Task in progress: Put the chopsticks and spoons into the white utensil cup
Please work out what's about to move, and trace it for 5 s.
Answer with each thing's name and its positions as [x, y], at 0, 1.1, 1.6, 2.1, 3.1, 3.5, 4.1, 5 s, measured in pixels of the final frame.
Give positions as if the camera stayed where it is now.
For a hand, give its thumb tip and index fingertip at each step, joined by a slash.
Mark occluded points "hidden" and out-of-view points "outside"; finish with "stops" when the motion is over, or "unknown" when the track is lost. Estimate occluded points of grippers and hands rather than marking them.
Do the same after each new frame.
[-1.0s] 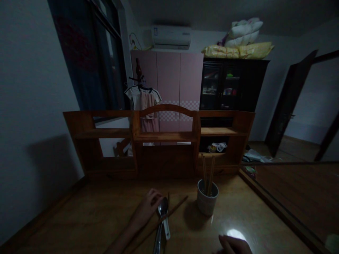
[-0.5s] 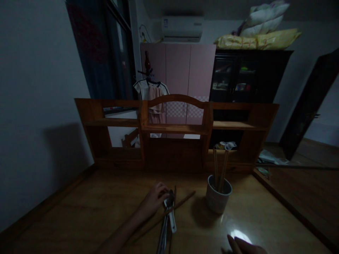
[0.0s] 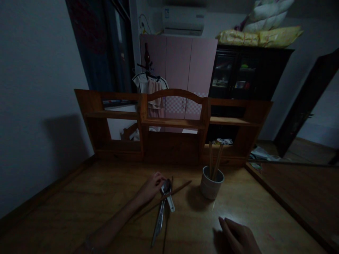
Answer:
dark brown chopstick: [163, 200] [166, 193] [167, 194] [164, 169] [195, 202] [194, 201] [198, 204] [237, 162]
dark brown chopstick: [168, 212] [168, 212] [171, 202] [196, 202] [195, 200] [197, 200] [200, 203] [238, 163]
left hand: [165, 180]/[167, 181] [170, 191]/[164, 194] [170, 195]/[163, 198] [168, 176]/[170, 181] [195, 221]/[198, 214] [197, 222]/[199, 215] [198, 225]/[202, 216] [188, 231]/[192, 227]
right hand: [221, 220]/[223, 238] [219, 221]/[223, 239] [175, 217]/[171, 214] [208, 224]/[206, 231] [204, 229]/[198, 207] [205, 227]/[198, 207] [208, 244]/[200, 211] [261, 141]/[254, 142]

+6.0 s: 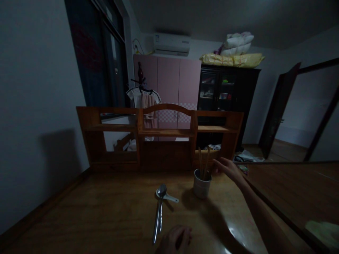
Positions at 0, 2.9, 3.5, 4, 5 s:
left hand: [188, 228]/[193, 237] [158, 178]/[161, 176] [160, 180]/[164, 182] [160, 181]/[165, 183] [160, 183]/[163, 186]
right hand: [214, 161]/[216, 166] [231, 158]/[230, 155] [214, 161]/[218, 168] [219, 160]/[221, 161] [171, 198]/[168, 190]

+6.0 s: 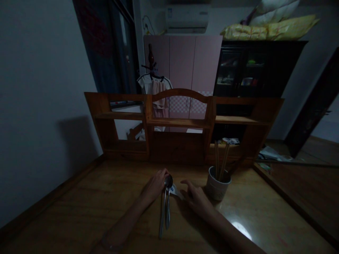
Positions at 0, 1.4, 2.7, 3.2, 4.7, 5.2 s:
white ceramic spoon: [175, 191] [183, 187] stops
long metal spoon: [163, 207] [163, 210] [164, 210] [164, 209] [169, 211] [164, 214]
left hand: [168, 174]/[170, 177] [168, 178]/[171, 180] [170, 178]/[173, 180] [169, 178]/[172, 180] [172, 180]/[170, 180] [173, 183]/[170, 181]
right hand: [184, 192]/[181, 184] [183, 194]/[181, 191] [184, 187]/[185, 183] stops

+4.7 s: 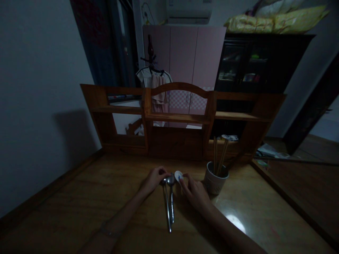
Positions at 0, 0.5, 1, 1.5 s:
long metal spoon: [166, 203] [162, 206] [161, 206] [156, 209]
right hand: [183, 181]/[182, 177] [182, 181]/[182, 178] [183, 181]/[183, 176] [178, 189]/[175, 180]

